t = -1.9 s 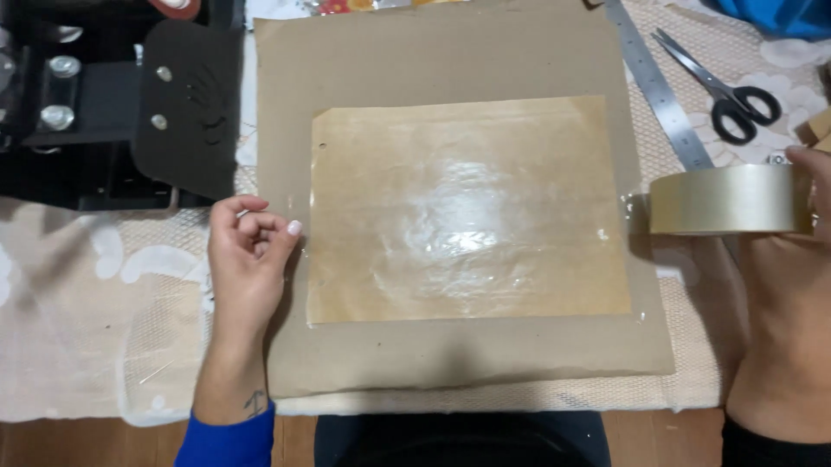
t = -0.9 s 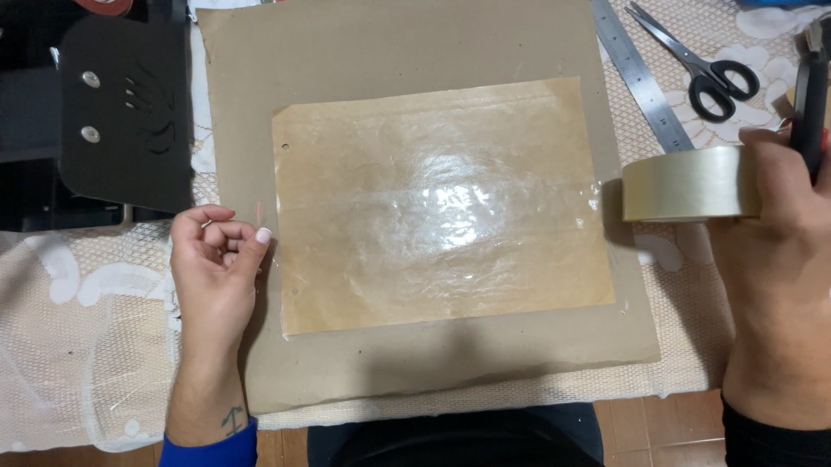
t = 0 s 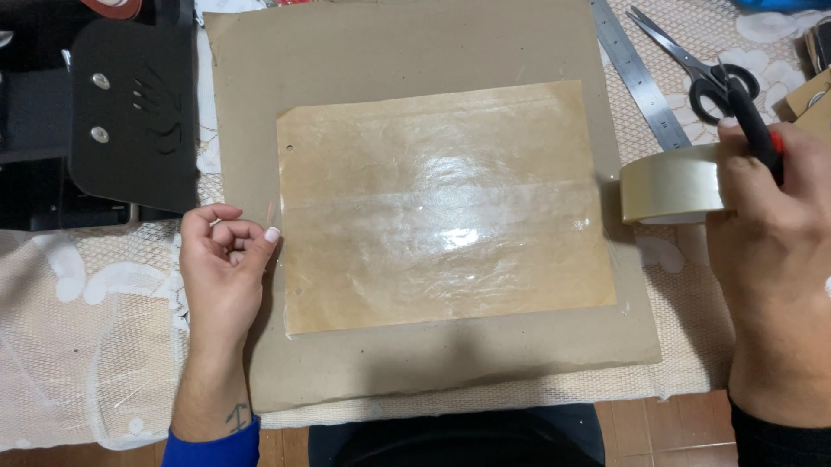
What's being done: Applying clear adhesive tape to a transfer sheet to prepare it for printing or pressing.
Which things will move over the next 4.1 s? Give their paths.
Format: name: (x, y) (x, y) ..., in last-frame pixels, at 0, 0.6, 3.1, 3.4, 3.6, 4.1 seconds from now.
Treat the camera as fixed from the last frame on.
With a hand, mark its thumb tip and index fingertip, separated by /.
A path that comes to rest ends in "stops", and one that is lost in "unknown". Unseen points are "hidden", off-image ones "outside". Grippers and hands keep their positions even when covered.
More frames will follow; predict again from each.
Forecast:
roll of clear packing tape: (684, 184) (678, 183) hidden (661, 179) (654, 179) (652, 177)
black utility knife with red slider: (753, 126) (736, 125) hidden (694, 95) (708, 114) (702, 121)
left hand: (272, 233)/(236, 215) (273, 232)/(235, 216) (247, 231)/(229, 204) (397, 271)/(311, 204) (461, 282)/(373, 198) (613, 302)/(539, 193)
right hand: (741, 136)/(732, 145) (716, 133)/(719, 133) unknown

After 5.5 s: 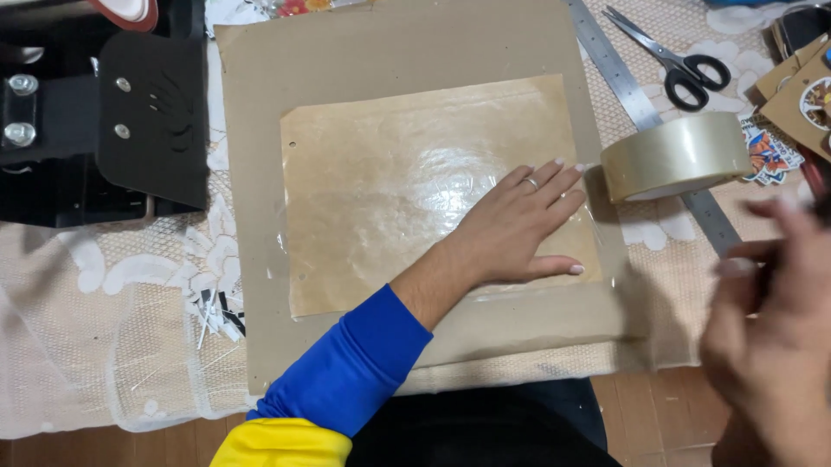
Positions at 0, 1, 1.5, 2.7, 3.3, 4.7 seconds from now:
roll of clear packing tape: (675, 157) (675, 157) (675, 157) (722, 88) (669, 118) (602, 145)
black utility knife with red slider: hidden (603, 234) (829, 225) outside outside (723, 20)
left hand: (580, 272)/(582, 200) (573, 271)/(578, 202) (570, 270)/(574, 204) (600, 204)/(570, 138) (546, 128)/(570, 135) (519, 146)/(519, 143)

